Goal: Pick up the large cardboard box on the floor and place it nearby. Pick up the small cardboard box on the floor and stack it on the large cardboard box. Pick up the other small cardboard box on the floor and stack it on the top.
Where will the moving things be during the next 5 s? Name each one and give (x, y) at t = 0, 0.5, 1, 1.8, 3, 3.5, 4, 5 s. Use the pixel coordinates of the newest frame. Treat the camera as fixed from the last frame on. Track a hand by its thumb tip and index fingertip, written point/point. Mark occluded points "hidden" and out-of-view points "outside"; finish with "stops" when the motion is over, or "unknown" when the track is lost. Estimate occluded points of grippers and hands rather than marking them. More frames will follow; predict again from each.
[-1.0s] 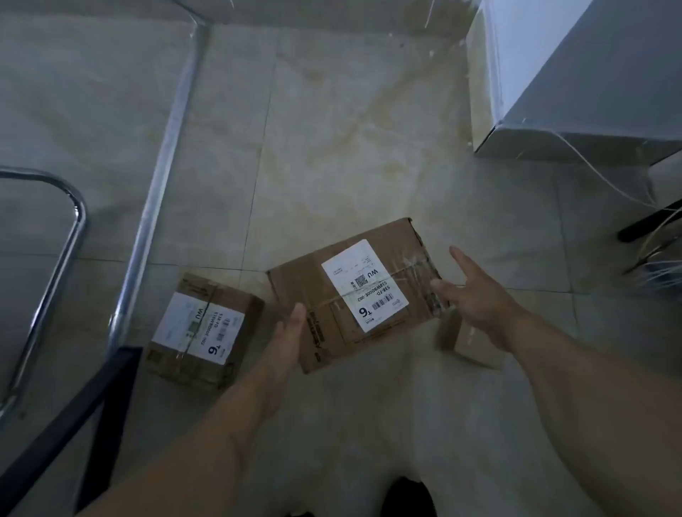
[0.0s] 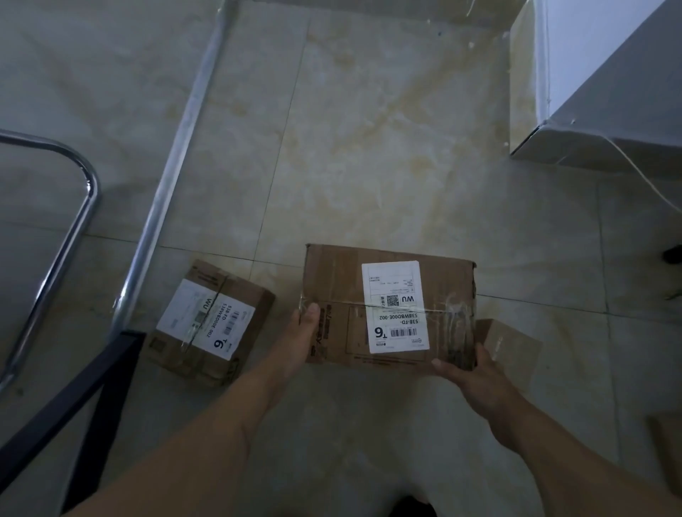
medium taped cardboard box with white label: (210, 322) (210, 322) (204, 324) (204, 256) (390, 306) stops
small brown box with printed text: (509, 352) (509, 352) (509, 352) (509, 352) (509, 352) (509, 352) (504, 356) (630, 339)
left hand: (316, 294)/(313, 299) (150, 305)/(185, 313) (125, 351)/(174, 343) (74, 249)/(165, 253) (323, 264)/(373, 287) (565, 413)/(530, 355) (502, 345)/(482, 348) (586, 327)/(677, 369)
right hand: (428, 358)/(454, 334) (294, 276)/(320, 236) (212, 317)/(236, 272) (239, 277)/(259, 244) (433, 334)/(430, 312) (593, 335)/(595, 336) (573, 342)/(546, 354) outside/(636, 321)

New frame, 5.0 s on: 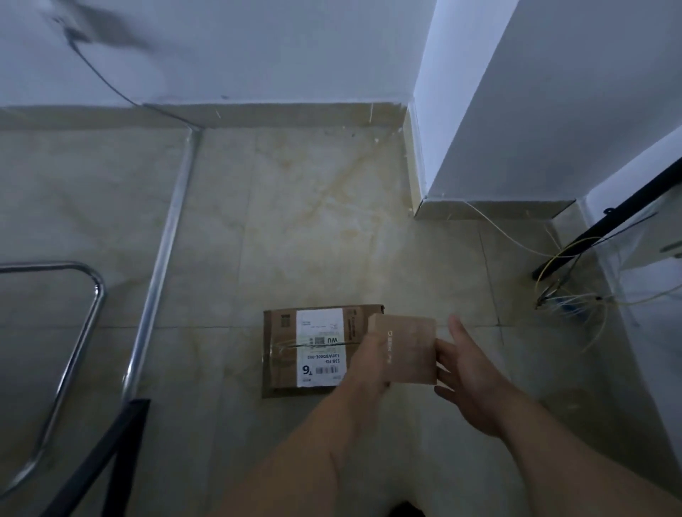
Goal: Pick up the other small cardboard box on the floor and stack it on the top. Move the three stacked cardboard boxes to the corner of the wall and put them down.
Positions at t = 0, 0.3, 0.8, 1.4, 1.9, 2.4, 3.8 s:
large cardboard box with white label: (323, 352) (323, 352) (323, 352) (323, 352) (324, 351) (327, 343) (342, 125)
medium taped cardboard box with white label: (319, 348) (319, 348) (319, 348) (319, 348) (316, 348) (320, 335) (339, 89)
small brown box with printed text: (405, 349) (327, 349) (313, 347) (314, 347) (322, 346) (325, 333) (346, 73)
left hand: (386, 345)/(409, 360) (296, 344)/(319, 349) (284, 345)/(310, 349) (234, 322)/(258, 319) (264, 334)/(289, 346) (265, 328)/(291, 337) (275, 63)/(285, 115)
right hand: (451, 315)/(410, 338) (363, 311)/(327, 338) (340, 309)/(312, 333) (397, 307)/(388, 321) (382, 332)/(355, 350) (387, 320)/(360, 336) (406, 61)/(372, 95)

